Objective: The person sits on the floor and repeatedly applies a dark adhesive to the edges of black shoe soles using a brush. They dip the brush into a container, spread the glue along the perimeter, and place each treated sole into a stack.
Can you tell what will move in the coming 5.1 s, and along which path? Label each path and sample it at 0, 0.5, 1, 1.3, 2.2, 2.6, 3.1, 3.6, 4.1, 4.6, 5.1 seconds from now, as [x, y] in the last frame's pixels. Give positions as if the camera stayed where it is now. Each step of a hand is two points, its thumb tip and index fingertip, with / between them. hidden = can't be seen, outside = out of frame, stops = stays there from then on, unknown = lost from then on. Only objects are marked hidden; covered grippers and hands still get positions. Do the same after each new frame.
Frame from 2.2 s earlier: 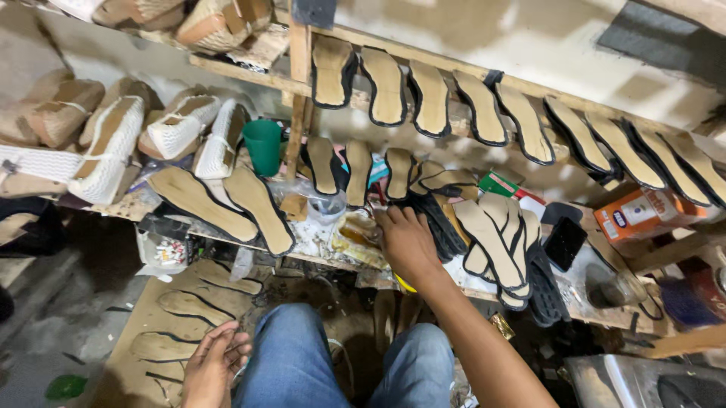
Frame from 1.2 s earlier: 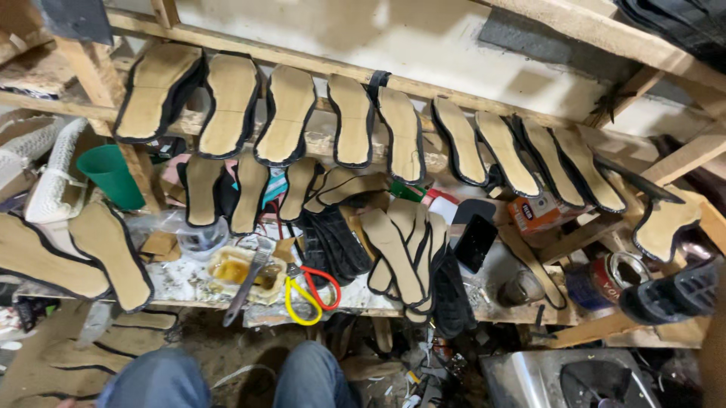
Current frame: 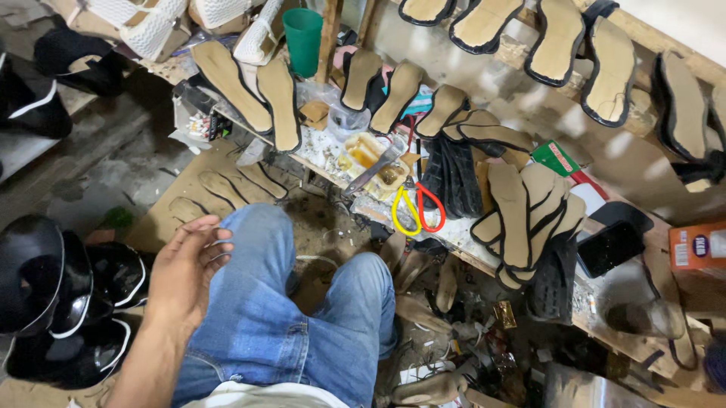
stack of glossy black shoe uppers: hidden [651, 220] [457, 248] [518, 214] [498, 182] [489, 167] stops
black shoe upper with white trim: hidden hidden hidden hidden hidden [502, 219] [315, 230] [276, 242] [234, 254] [227, 253] [243, 255]
glue brush with dark handle: [372, 171] [372, 171] [372, 171] [372, 171] [372, 171] [372, 171] [372, 171] [372, 171] [374, 182] [396, 173] [418, 162]
left hand: [204, 232]/[213, 223] [347, 283]/[356, 220] [378, 323]/[379, 275] [348, 310]/[370, 288] [323, 245]/[340, 234] [327, 238]/[342, 216] [274, 169]/[305, 179] [288, 227]/[303, 224] [266, 256]/[286, 238] [272, 239]/[280, 244] [288, 242]/[283, 263]
right hand: [558, 311]/[616, 309] [523, 328]/[589, 332] [400, 326]/[446, 314] [469, 251]/[519, 234] unknown

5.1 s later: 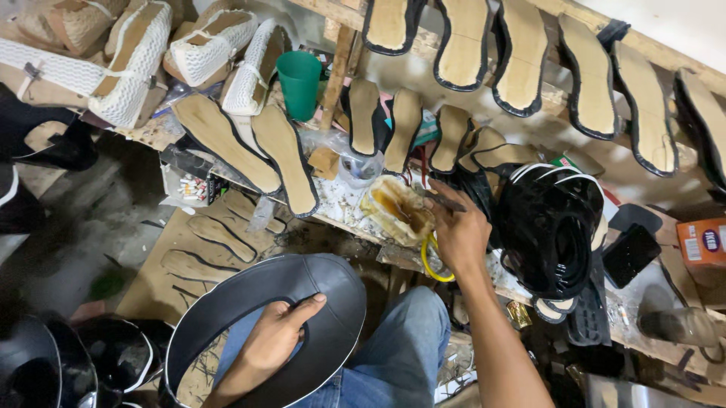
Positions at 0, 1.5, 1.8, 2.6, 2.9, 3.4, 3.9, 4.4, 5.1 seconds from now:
black shoe upper with white trim: [269, 329] [243, 310] [255, 324] [334, 259] [333, 262] [330, 257] [280, 279] [258, 308] [247, 309]
glue brush with dark handle: [442, 201] [460, 194] [449, 191] [440, 185] [451, 189] [462, 192] [487, 200] [399, 190] [452, 227]
left hand: [316, 304]/[313, 327] [288, 255]/[303, 267] [294, 271]/[304, 290] [360, 218]/[362, 232] [357, 226]/[364, 225] [358, 214]/[354, 251] [312, 229]/[312, 263] [316, 273]/[304, 298] [312, 270]/[306, 292]
right hand: [429, 202]/[434, 183] [444, 192]/[449, 181] [441, 197]/[445, 179] [427, 186]/[433, 178] [437, 186]/[442, 179] [446, 191]/[449, 183] [459, 195]/[461, 188] [390, 203]/[395, 195] [434, 238]/[431, 231]

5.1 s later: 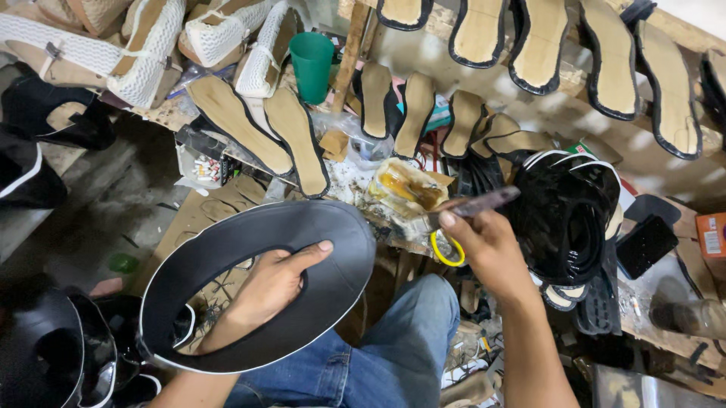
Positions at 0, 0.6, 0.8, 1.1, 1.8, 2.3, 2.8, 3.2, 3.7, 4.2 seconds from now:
black shoe upper with white trim: [259, 286] [254, 296] [250, 294] [243, 291] [251, 298] [306, 319] [289, 326] [271, 261] [279, 259] [311, 269]
glue brush with dark handle: [463, 210] [418, 235] [426, 235] [418, 252] [427, 247] [443, 225] [411, 230] [440, 183] [462, 187] [446, 224]
left hand: [322, 250]/[316, 272] [324, 259]/[328, 272] [317, 251]/[331, 247] [306, 261]/[321, 235] [301, 244]/[308, 249] [341, 249]/[350, 227] [337, 240]/[342, 235] [304, 230]/[286, 266] [310, 238]/[291, 258] [334, 235]/[318, 257]
right hand: [445, 220]/[442, 214] [402, 246]/[395, 226] [418, 241]/[406, 225] [408, 259]/[398, 243] [411, 257]/[406, 243] [428, 226]/[417, 222] [420, 226]/[402, 217] [428, 192]/[432, 185] [444, 201]/[452, 204] [426, 231]/[421, 217]

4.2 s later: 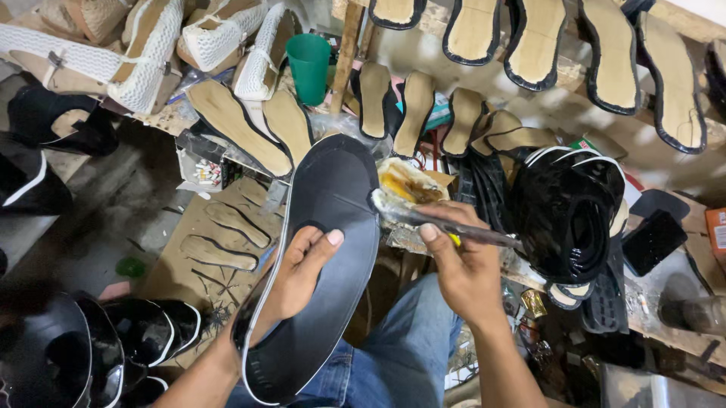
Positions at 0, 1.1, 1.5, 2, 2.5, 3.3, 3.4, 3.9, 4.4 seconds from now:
black shoe upper with white trim: [311, 270] [314, 213] [296, 241] [243, 266] [326, 185] [277, 189] [270, 187] [236, 247] [300, 257]
glue brush with dark handle: [445, 223] [374, 232] [429, 177] [467, 175] [460, 202] [401, 230] [395, 238] [432, 189] [463, 175]
left hand: [333, 235]/[318, 258] [323, 217]/[318, 225] [299, 247]/[288, 231] [297, 242]/[285, 254] [319, 264]/[307, 208] [318, 278]/[314, 213] [310, 272]/[310, 214] [289, 234]/[292, 227] [291, 243]/[295, 216]
right hand: [424, 231]/[420, 216] [353, 269]/[393, 205] [426, 188]/[428, 179] [446, 183]/[455, 189] [446, 207]/[443, 215] [391, 242]/[384, 228] [388, 251]/[382, 239] [424, 203]/[437, 207] [442, 190]/[454, 192]

